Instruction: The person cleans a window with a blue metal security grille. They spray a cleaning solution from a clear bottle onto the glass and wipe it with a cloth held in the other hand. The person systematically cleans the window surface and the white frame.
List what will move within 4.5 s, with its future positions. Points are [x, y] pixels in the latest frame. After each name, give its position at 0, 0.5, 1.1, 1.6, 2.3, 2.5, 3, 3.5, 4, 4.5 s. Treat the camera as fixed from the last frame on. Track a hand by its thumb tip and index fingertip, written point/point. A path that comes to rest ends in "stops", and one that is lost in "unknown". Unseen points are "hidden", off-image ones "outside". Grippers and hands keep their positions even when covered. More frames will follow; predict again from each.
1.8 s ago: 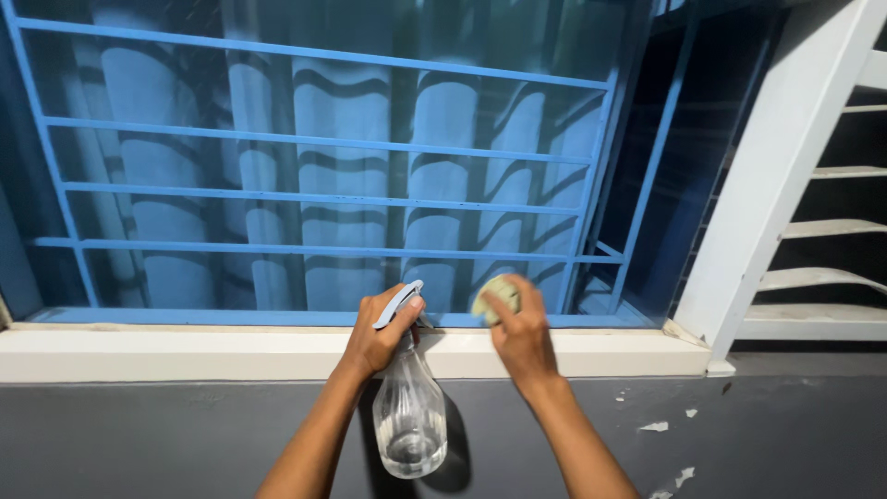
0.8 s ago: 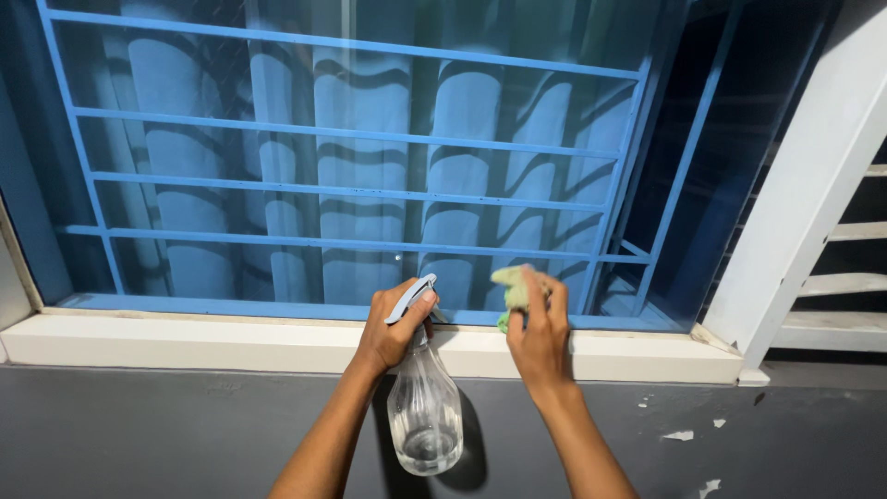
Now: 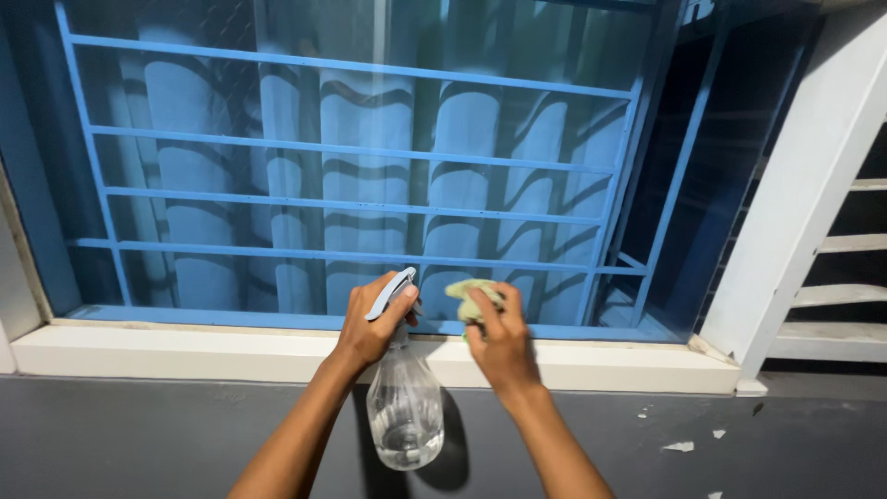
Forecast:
clear spray bottle: [402, 377] [401, 372] [402, 371] [399, 370] [401, 370] [397, 358] [398, 352] [398, 351] [398, 352] [388, 354]
light green cloth: [475, 299] [474, 300] [493, 286] [492, 291] [465, 255] [485, 287] [493, 284] [478, 280] [478, 276] [484, 272]
left hand: [412, 289]/[413, 303] [406, 281]/[408, 298] [406, 279]/[410, 296] [404, 280]/[408, 297] [412, 280]/[411, 297] [409, 271]/[404, 289] [413, 265]/[405, 280] [408, 262]/[401, 281] [410, 263]/[408, 273] [397, 263]/[393, 279]
right hand: [476, 319]/[474, 285] [477, 318]/[472, 284] [491, 303]/[492, 268] [486, 309]/[488, 277] [470, 287]/[468, 249] [486, 307]/[482, 273] [488, 304]/[489, 271] [481, 302]/[475, 270] [480, 297]/[477, 261] [480, 295]/[477, 260]

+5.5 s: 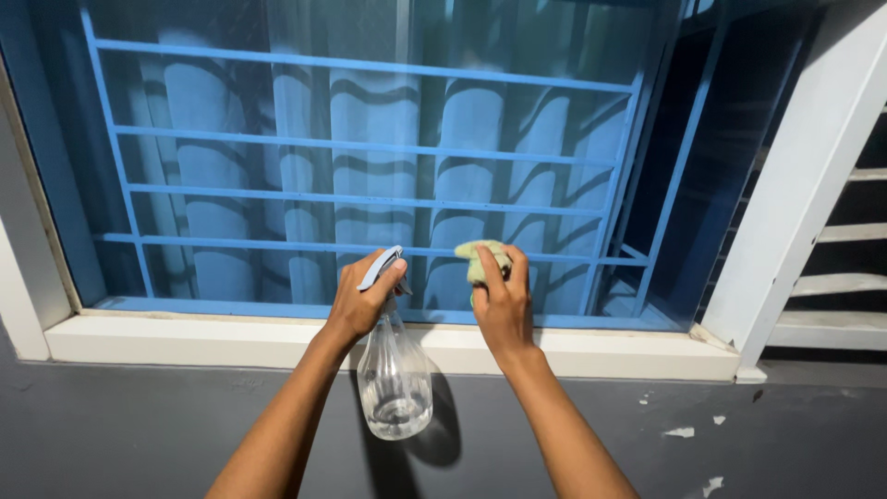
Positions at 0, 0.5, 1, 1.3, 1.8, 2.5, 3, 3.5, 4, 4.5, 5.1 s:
clear spray bottle: [392, 351] [395, 353] [419, 340] [433, 340] [450, 344] [474, 333] [508, 337] [520, 345] [533, 344] [542, 343] [549, 353]
light green cloth: [484, 261] [490, 258] [516, 252] [522, 277] [552, 263] [544, 283] [583, 274] [602, 259] [583, 263] [592, 279] [640, 281]
left hand: [402, 262]/[398, 278] [412, 265]/[404, 281] [441, 254]/[434, 265] [449, 253]/[439, 270] [469, 257]/[456, 275] [493, 246]/[476, 261] [529, 250]/[517, 264] [548, 259]/[533, 271] [559, 257]/[544, 274] [559, 253]/[548, 270] [568, 261]/[553, 271]
right hand: [481, 284]/[477, 248] [488, 281]/[485, 247] [512, 278]/[512, 240] [518, 296]/[516, 262] [546, 285]/[548, 251] [544, 301]/[542, 268] [577, 290]/[579, 259] [594, 281]/[598, 249] [586, 286]/[587, 251] [592, 297]/[595, 265] [629, 289]/[641, 259]

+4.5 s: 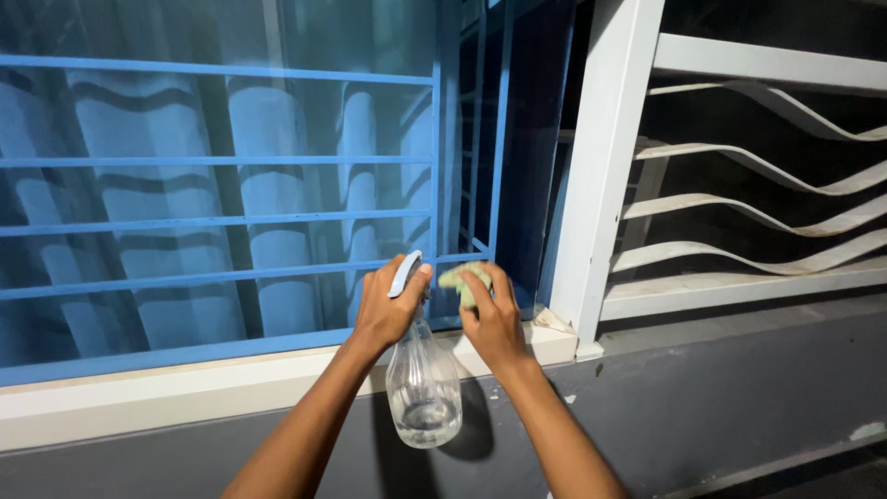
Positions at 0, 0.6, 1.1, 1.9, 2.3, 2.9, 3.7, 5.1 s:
clear spray bottle: [421, 356] [429, 365] [436, 372] [411, 363] [409, 365] [402, 370] [394, 367] [378, 355]
light green cloth: [467, 283] [509, 279] [507, 277] [497, 275] [478, 281] [446, 262] [456, 256] [425, 268]
left hand: [426, 266]/[421, 282] [435, 272]/[426, 282] [448, 281]/[436, 286] [420, 269]/[410, 283] [417, 272]/[411, 286] [415, 277]/[405, 285] [402, 276]/[394, 285] [386, 265]/[376, 283]
right hand: [470, 300]/[467, 270] [501, 288]/[507, 259] [499, 289]/[505, 261] [491, 284]/[495, 257] [472, 291]/[473, 262] [444, 282]/[445, 251] [452, 271]/[454, 240] [426, 287]/[421, 258]

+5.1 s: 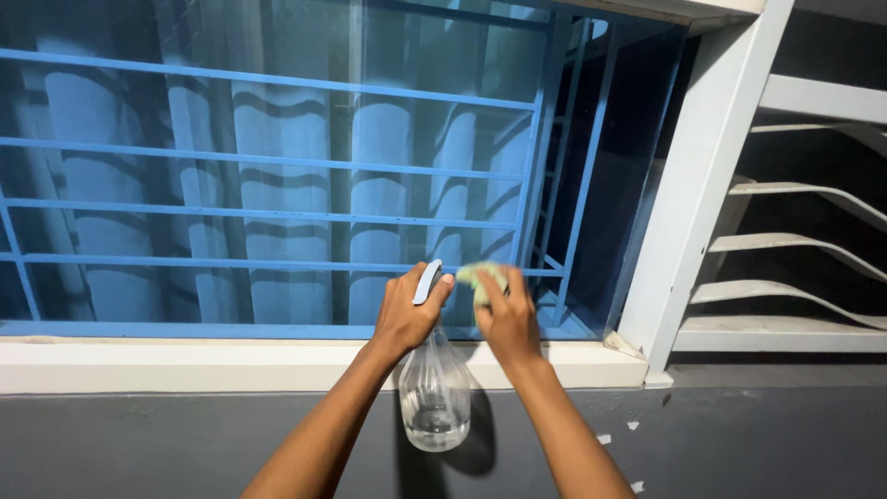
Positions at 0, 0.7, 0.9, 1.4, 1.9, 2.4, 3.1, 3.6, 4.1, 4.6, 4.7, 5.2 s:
clear spray bottle: [434, 362] [425, 365] [424, 362] [420, 364] [416, 365] [405, 365] [396, 361] [379, 354] [374, 357] [373, 355] [375, 353] [366, 350]
light green cloth: [484, 281] [491, 273] [471, 292] [482, 297] [491, 291] [482, 273] [469, 285] [464, 262] [450, 262] [445, 264] [437, 284] [427, 292]
left hand: [450, 275]/[437, 291] [444, 277]/[431, 288] [440, 276]/[428, 290] [434, 277]/[424, 287] [429, 280]/[418, 291] [420, 278]/[410, 286] [409, 274]/[399, 286] [397, 269]/[385, 276] [393, 271]/[382, 279] [391, 268]/[382, 281] [392, 265]/[381, 278] [379, 273]/[373, 276]
right hand: [483, 299]/[482, 271] [484, 290]/[486, 262] [475, 309]/[470, 279] [480, 314]/[476, 285] [484, 304]/[488, 277] [477, 294]/[480, 261] [468, 300]/[468, 270] [459, 276]/[463, 247] [447, 282]/[449, 249] [444, 281]/[443, 249] [436, 300]/[434, 268] [432, 309]/[427, 278]

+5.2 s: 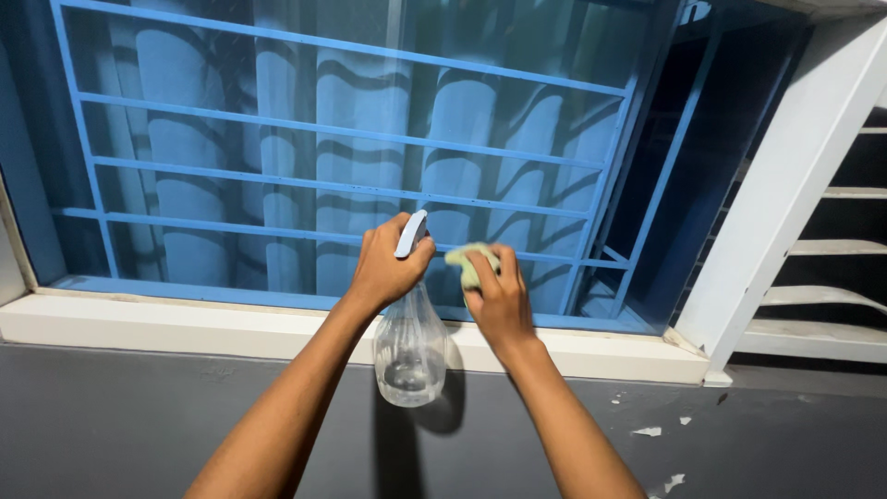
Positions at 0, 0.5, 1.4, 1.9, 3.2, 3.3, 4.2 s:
clear spray bottle: [410, 316] [402, 319] [398, 323] [396, 326] [379, 326] stops
light green cloth: [473, 263] [475, 270] [470, 264] [475, 262] [440, 265] [459, 257] [467, 269]
left hand: [429, 239]/[421, 242] [419, 244]/[413, 246] [416, 249]/[411, 250] [412, 251]/[408, 253] [398, 251]/[393, 251] stops
right hand: [476, 282]/[474, 249] [478, 283]/[474, 249] [473, 279]/[466, 245] [474, 277]/[470, 242] [446, 281]/[437, 247] [459, 274]/[455, 239] [465, 287]/[460, 253]

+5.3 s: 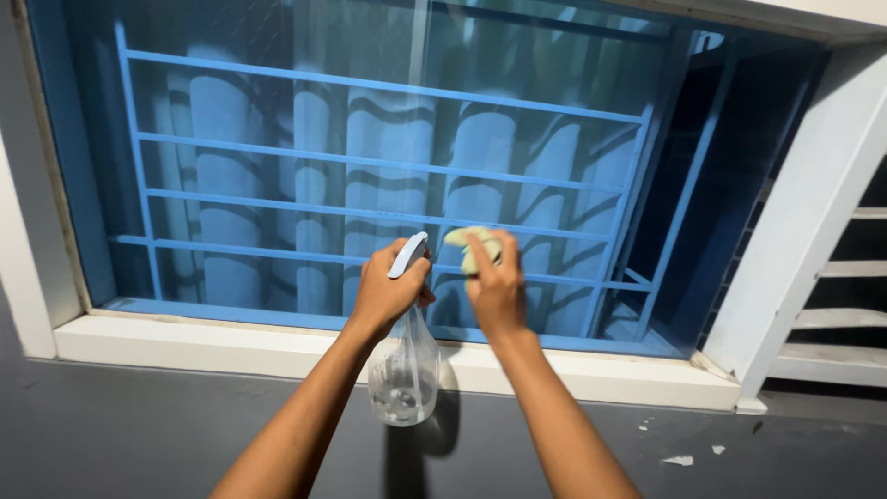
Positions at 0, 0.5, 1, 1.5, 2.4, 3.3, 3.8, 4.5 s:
clear spray bottle: [405, 337] [417, 340] [434, 336] [452, 315] [461, 340] [500, 326] [494, 362] [498, 368]
light green cloth: [473, 248] [475, 262] [509, 277] [527, 280] [528, 284] [584, 283] [585, 272] [581, 291]
left hand: [422, 261]/[429, 259] [439, 263]/[442, 266] [451, 261]/[456, 260] [469, 239]/[470, 236] [479, 264]/[483, 264] [520, 248]/[517, 246] [523, 286]/[516, 285] [520, 298]/[506, 294]
right hand: [479, 275]/[470, 234] [483, 284]/[474, 249] [484, 296]/[487, 273] [512, 293]/[509, 266] [527, 299]/[522, 274] [566, 302]/[576, 270] [569, 291]/[580, 259] [568, 308]/[568, 277]

